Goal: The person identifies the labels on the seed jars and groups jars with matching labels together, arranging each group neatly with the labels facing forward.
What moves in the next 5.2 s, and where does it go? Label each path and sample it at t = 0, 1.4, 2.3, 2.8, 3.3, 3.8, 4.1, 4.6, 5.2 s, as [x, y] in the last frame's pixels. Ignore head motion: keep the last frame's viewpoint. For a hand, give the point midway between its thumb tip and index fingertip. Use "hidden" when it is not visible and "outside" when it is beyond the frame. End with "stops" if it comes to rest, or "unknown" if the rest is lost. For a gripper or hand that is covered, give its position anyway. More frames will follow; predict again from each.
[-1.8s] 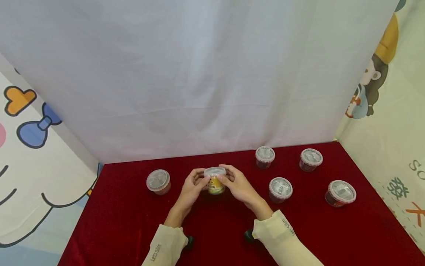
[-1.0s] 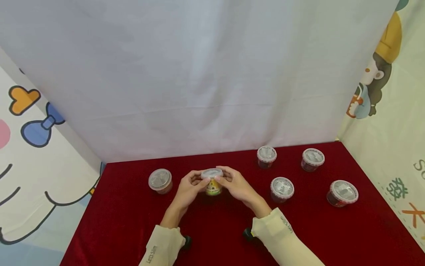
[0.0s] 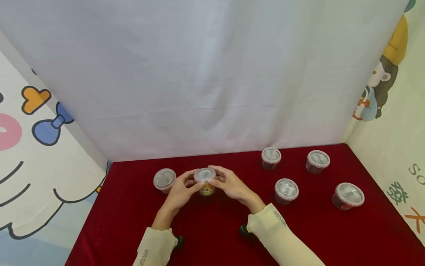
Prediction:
yellow-label seed jar: [205, 180] [197, 179] [190, 182] stops
left hand: [200, 174] [191, 174] [187, 176] [190, 173] [202, 170] [211, 170] [216, 172] [227, 177] [239, 182]
right hand: [207, 171] [198, 172] [192, 176] [191, 177] [206, 170] [219, 165] [225, 165] [234, 164] [247, 164]

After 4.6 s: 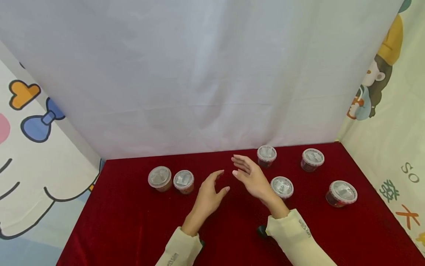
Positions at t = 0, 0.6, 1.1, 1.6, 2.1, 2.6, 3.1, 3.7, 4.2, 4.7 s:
purple-label seed jar: [282, 189] [282, 189] [282, 189] [282, 189] [282, 189] [282, 189] [281, 190] [279, 191] [270, 191] [261, 196]
left hand: [223, 176] [234, 181] [242, 183] [249, 184] [256, 185] [264, 184] [269, 187] [268, 188] [258, 187] [253, 187]
right hand: [229, 162] [243, 162] [255, 164] [267, 170] [274, 176] [277, 181] [278, 184] [276, 185] [267, 184] [259, 187]

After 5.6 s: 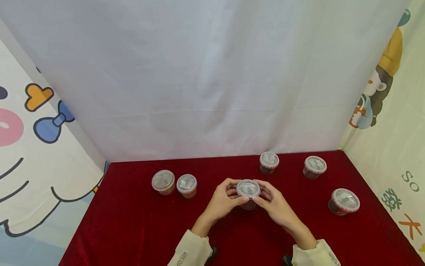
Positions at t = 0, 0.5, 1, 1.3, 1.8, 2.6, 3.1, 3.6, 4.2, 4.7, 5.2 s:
purple-label seed jar: [248, 194] [245, 192] [242, 192] [240, 192] [238, 191] [236, 192] stops
left hand: [240, 186] [236, 184] [235, 183] [234, 182] [231, 181] [228, 181] stops
right hand: [248, 185] [246, 182] [242, 181] [241, 180] [238, 180] [236, 179] stops

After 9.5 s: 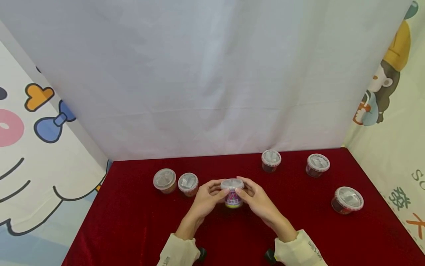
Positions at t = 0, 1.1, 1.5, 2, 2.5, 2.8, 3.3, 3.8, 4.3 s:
purple-label seed jar: [232, 193] [219, 198] [211, 200] [197, 204] [184, 210] [176, 212] [165, 216] [160, 218] [159, 219]
left hand: [225, 182] [212, 187] [204, 189] [191, 192] [178, 198] [172, 201] [163, 206] [157, 210] [155, 214]
right hand: [233, 180] [220, 184] [212, 186] [198, 190] [186, 197] [179, 199] [169, 204] [163, 209] [161, 213]

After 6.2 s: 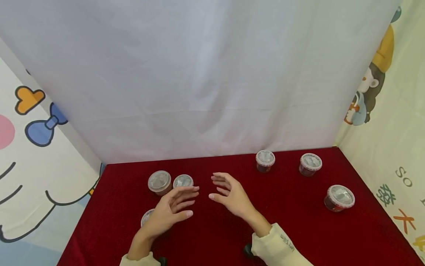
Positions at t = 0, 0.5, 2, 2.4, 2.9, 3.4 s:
left hand: [193, 194] [213, 188] [235, 172] [239, 170] [243, 167] [247, 165]
right hand: [208, 181] [228, 178] [262, 165] [267, 164] [270, 163] [272, 162]

